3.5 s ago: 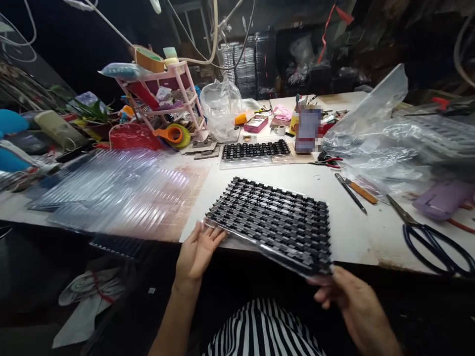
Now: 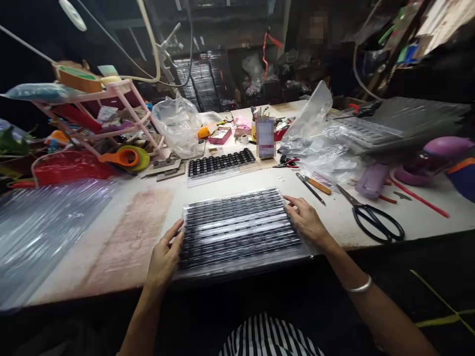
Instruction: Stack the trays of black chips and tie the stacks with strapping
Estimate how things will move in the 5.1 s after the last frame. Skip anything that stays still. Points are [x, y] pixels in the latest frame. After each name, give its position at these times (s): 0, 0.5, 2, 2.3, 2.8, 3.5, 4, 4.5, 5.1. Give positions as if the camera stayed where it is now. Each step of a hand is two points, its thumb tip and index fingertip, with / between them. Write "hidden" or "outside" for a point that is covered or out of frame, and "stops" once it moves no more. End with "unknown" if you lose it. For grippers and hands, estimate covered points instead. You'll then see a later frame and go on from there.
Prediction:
clear ribbed plastic lid: [239, 227] [241, 229] [241, 232] [245, 233] [246, 235] [247, 234] [248, 230] [246, 223] [272, 136]
left hand: [185, 231]/[183, 219] [192, 237]/[190, 222] [195, 217]/[190, 211] [228, 223]/[222, 205] [228, 221]/[221, 205] [188, 242]/[189, 224] [200, 223]/[203, 211] [159, 249]/[165, 235] [207, 231]/[212, 214]
right hand: [285, 204]/[282, 197] [285, 206]/[277, 196] [285, 209]/[287, 205] [286, 207]/[281, 206] [254, 205]/[257, 199] [286, 212]/[288, 202] [286, 210]/[285, 200] [283, 201]/[287, 186] [277, 191]/[268, 178]

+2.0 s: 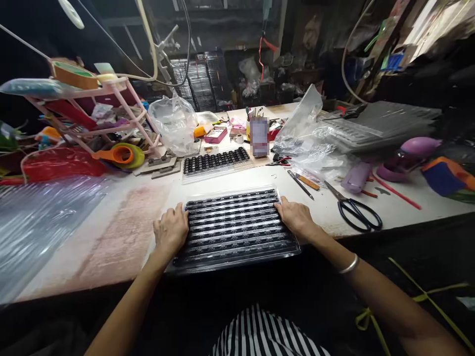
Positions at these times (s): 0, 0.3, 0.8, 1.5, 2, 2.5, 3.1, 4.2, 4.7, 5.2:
clear ribbed plastic lid: [235, 227] [238, 228] [240, 230] [241, 229] [241, 225] [239, 218] [263, 134] [185, 147] [180, 160] [265, 128]
left hand: [190, 211]/[185, 207] [222, 217]/[216, 201] [222, 215]/[215, 200] [183, 235]/[184, 218] [195, 216]/[198, 206] [155, 239]/[160, 227] [201, 219]/[206, 205] [164, 204]/[161, 205] [121, 220]/[127, 214] [182, 211]/[183, 211]
right hand: [276, 204]/[278, 201] [277, 201]/[273, 202] [247, 200]/[250, 195] [277, 207]/[279, 198] [277, 205]/[276, 196] [273, 195]/[278, 182] [266, 183]/[258, 172] [291, 189]/[284, 177] [284, 164]/[264, 163] [314, 175]/[311, 163]

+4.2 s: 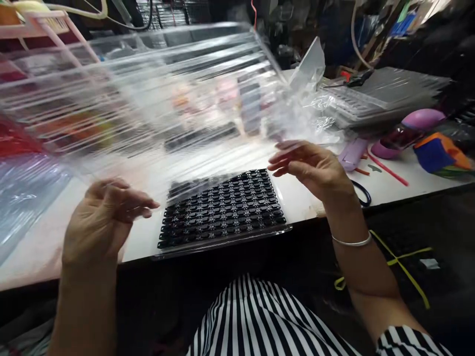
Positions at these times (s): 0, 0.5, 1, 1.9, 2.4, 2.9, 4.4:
clear ribbed plastic lid: [152, 114] [129, 134] [251, 93] [226, 209] [220, 210] [222, 207] [225, 207]
left hand: [127, 187]/[126, 188] [68, 208]/[82, 200] [162, 193]/[163, 194] [144, 205]/[153, 199] [202, 205]/[191, 185] unknown
right hand: [287, 165]/[278, 151] [279, 134]/[255, 135] [312, 150]/[309, 136] [278, 207]/[281, 190] [240, 208]/[240, 183] [240, 201]/[238, 178] [262, 165]/[261, 170]

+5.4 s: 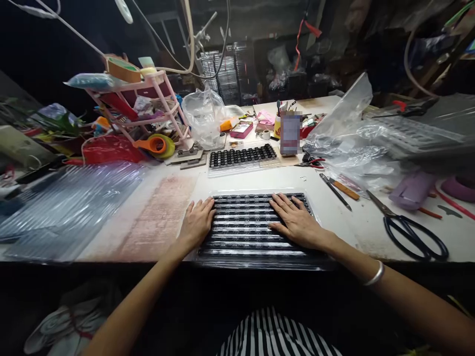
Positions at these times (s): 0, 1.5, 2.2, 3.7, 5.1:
clear tray of black chips: [256, 230] [263, 233] [263, 238] [262, 219] [263, 217]
clear ribbed plastic lid: [256, 227] [261, 229] [261, 234] [261, 219] [262, 217]
left hand: [217, 210]/[216, 200] [210, 231]/[213, 214] [198, 232]/[200, 220] [256, 204]/[248, 189] [227, 212]/[224, 197]
right hand: [270, 224]/[270, 200] [296, 224]/[286, 209] [342, 234]/[323, 221] [275, 198]/[275, 182] [283, 209]/[282, 195]

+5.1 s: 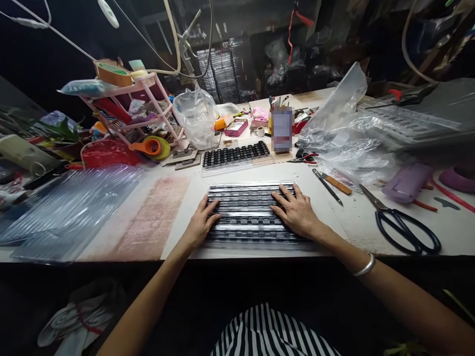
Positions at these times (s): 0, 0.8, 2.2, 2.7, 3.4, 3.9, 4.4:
clear tray of black chips: [252, 216] [256, 215] [317, 219] stops
clear ribbed plastic lid: [252, 216] [256, 215] [317, 219] stops
left hand: [216, 212]/[214, 197] [240, 205]/[237, 191] [347, 325]/[365, 325] [419, 352]/[446, 336] [416, 342]/[446, 336] outside outside
right hand: [271, 207]/[271, 193] [284, 209]/[280, 196] outside outside outside outside outside

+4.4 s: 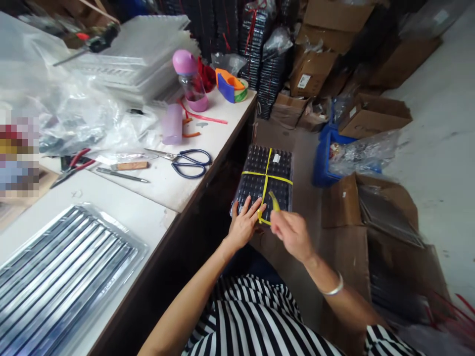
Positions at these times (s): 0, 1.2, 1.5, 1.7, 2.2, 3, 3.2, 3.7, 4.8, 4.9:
yellow strapping band: [266, 178] [271, 173] [272, 172] [271, 171] [273, 168] [277, 149] [273, 141] [250, 139] stops
covered tray of black chips: [264, 182] [264, 182] [264, 182] [264, 182] [264, 182] [264, 182] [264, 182] [264, 192] [270, 202] [274, 202]
left hand: [258, 223]/[265, 205] [265, 228]/[273, 217] [277, 270]/[283, 265] [260, 238]/[266, 226] [258, 231]/[264, 214] [258, 231]/[264, 215] [260, 235]/[264, 219] [250, 219]/[250, 224] [222, 208]/[227, 211] [222, 208]/[227, 212]
right hand: [275, 214]/[274, 233] [266, 186]/[261, 186] [270, 179]/[266, 174] [267, 176]/[266, 172] [266, 175]/[265, 175] [266, 175]/[264, 166] [264, 157]/[264, 146] [279, 157]/[278, 151] unknown

